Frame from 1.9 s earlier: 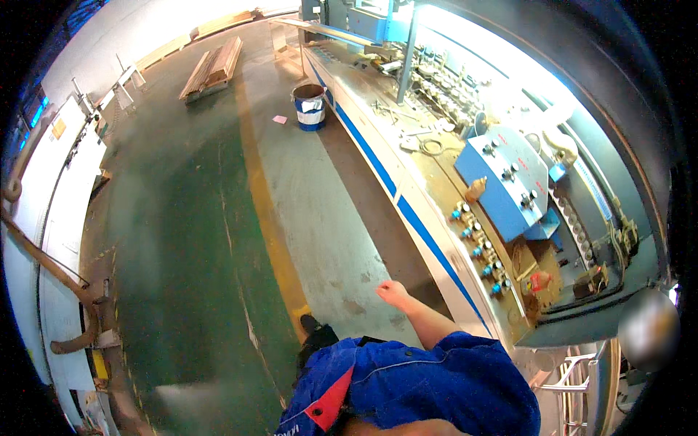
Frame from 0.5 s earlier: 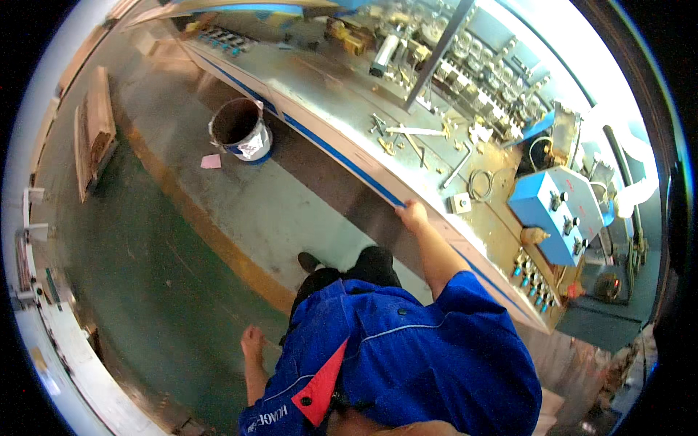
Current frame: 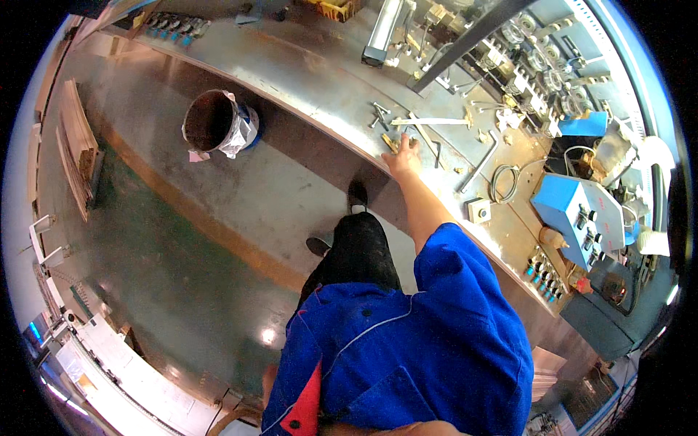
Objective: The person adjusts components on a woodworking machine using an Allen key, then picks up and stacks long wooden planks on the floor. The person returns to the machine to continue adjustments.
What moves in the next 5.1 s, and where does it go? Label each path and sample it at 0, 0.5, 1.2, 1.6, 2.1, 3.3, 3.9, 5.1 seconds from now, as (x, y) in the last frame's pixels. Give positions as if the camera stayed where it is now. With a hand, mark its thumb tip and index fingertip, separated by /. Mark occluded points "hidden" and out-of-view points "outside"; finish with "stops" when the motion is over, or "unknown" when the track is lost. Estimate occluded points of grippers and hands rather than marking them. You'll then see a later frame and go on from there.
left hand: (273, 362)/(273, 363) (272, 352)/(267, 346) (277, 352)/(271, 347) (276, 344)/(273, 340) (243, 318)/(242, 312) (301, 326)/(295, 319) (295, 312)/(290, 306) (215, 342)/(203, 332)
right hand: (384, 157)/(405, 135) (392, 142)/(406, 133) (388, 125)/(396, 110) (392, 127)/(394, 119) (469, 160)/(472, 158) (472, 159)/(475, 158) (491, 165)/(488, 164) (377, 222)/(381, 227)

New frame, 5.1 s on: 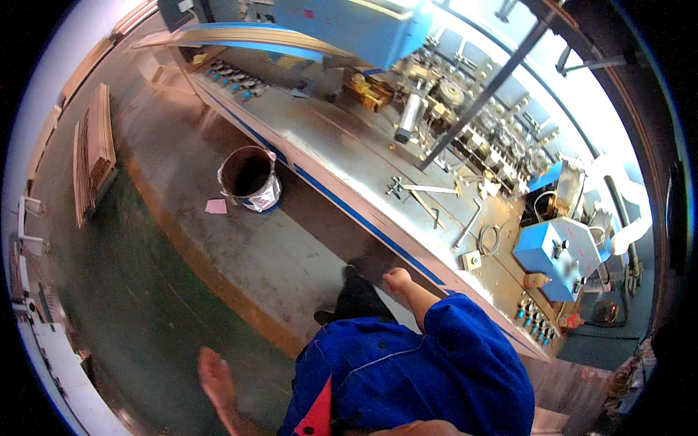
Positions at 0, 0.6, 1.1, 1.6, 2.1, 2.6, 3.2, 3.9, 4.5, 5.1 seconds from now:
long flat metal scraper strip with glue-crusted end: (430, 189) (430, 189) (430, 189) (430, 189) (434, 193) (454, 156) (496, 47) (468, 49) (468, 51) (474, 47)
left hand: (222, 364)/(208, 351) (61, 269)/(37, 229) (123, 130)/(106, 60) (499, 99)/(502, 57) (501, 71)/(508, 43) (484, 55)/(488, 60) (469, 48)/(464, 43) (440, 57)/(446, 54) (441, 58)/(447, 58) (449, 48)/(455, 47)
right hand: (383, 276)/(386, 281) (311, 243)/(314, 246) (355, 310)/(356, 315) (408, 210)/(408, 217) (406, 196)/(404, 205) (443, 183)/(444, 191) (449, 117)/(460, 111) (438, 128)/(443, 121) stops

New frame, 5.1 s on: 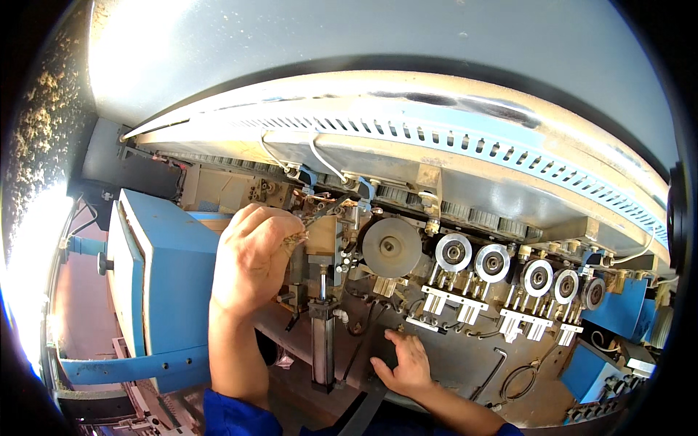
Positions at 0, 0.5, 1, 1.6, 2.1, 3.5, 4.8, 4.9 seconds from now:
long flat metal scraper strip with glue-crusted end: (322, 214) (329, 203) (330, 205) (327, 204) (318, 185) (313, 201) (343, 209) (347, 218)
left hand: (285, 237)/(294, 229) (304, 219)/(308, 212) (306, 212)/(309, 208) (295, 208)/(295, 200) (302, 179)/(299, 169) (292, 208)/(289, 197) (326, 218)/(330, 213) (326, 230)/(336, 225)

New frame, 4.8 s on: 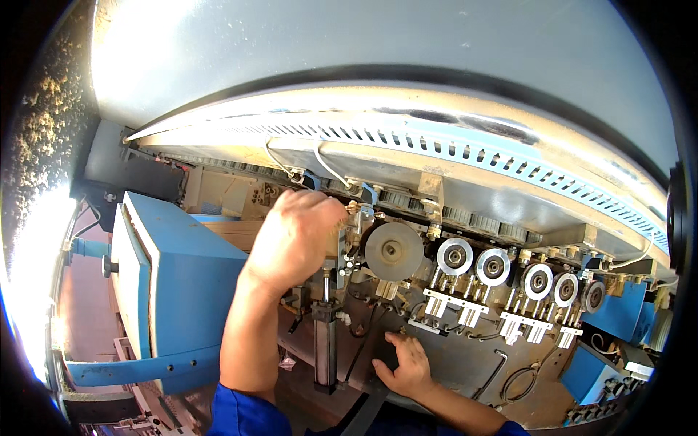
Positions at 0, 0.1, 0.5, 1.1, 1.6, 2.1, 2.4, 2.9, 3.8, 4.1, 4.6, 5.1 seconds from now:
long flat metal scraper strip with glue-crusted end: (348, 216) (351, 224) (319, 221) (322, 350) (304, 348) (313, 199) (325, 186) (332, 189) (315, 207) (322, 196) (326, 199) (305, 224)
left hand: (331, 223)/(334, 218) (331, 235)/(341, 230) (288, 250)/(293, 239) (259, 373)/(237, 360) (228, 356)/(210, 342) (295, 199)/(292, 188) (315, 179)/(314, 167) (323, 179)/(323, 169) (299, 209)/(298, 200) (308, 192)/(307, 182) (314, 196)/(314, 186) (293, 239)/(293, 229)
right hand: (377, 361)/(389, 336) (377, 361)/(389, 335) (378, 360)/(390, 335) (398, 332)/(404, 311) (433, 350)/(432, 345) (428, 363)/(424, 358) (430, 361)/(427, 358) (435, 358)/(432, 353) stops

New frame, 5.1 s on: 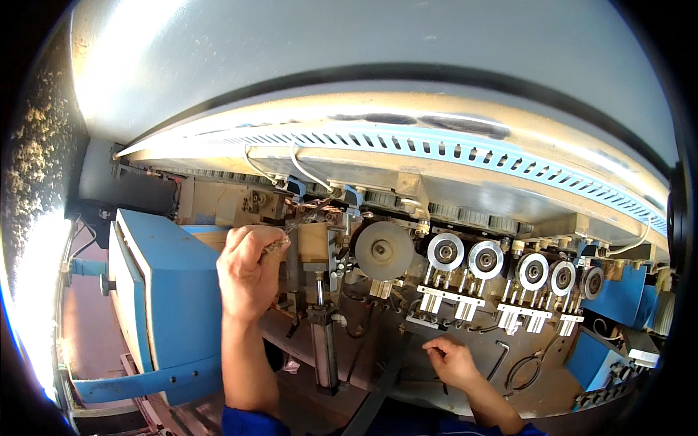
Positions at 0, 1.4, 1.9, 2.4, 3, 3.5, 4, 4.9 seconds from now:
long flat metal scraper strip with glue-crusted end: (292, 229) (332, 214) (355, 228) (335, 229) (313, 208) (327, 206) (310, 220) (316, 213)
left hand: (282, 244)/(280, 235) (310, 227)/(316, 219) (334, 225)/(349, 223) (319, 253)/(327, 250) (295, 207)/(301, 200) (312, 203)/(312, 196) (287, 229)/(298, 222) (303, 215)/(310, 208)

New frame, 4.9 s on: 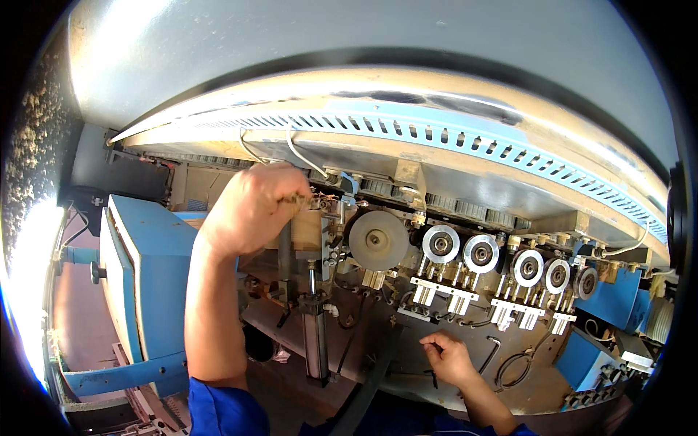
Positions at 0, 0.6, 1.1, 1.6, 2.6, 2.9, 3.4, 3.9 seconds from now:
long flat metal scraper strip with glue-crusted end: (309, 201) (303, 204) (317, 194) (319, 221) (339, 206) (340, 220) (322, 218) (309, 201)
left hand: (296, 202)/(303, 195) (270, 224)/(282, 213) (303, 194)/(314, 186) (299, 230)/(312, 229) (320, 205)/(326, 203) (322, 246)/(334, 243) (301, 228)/(312, 222) (282, 205)/(292, 195)

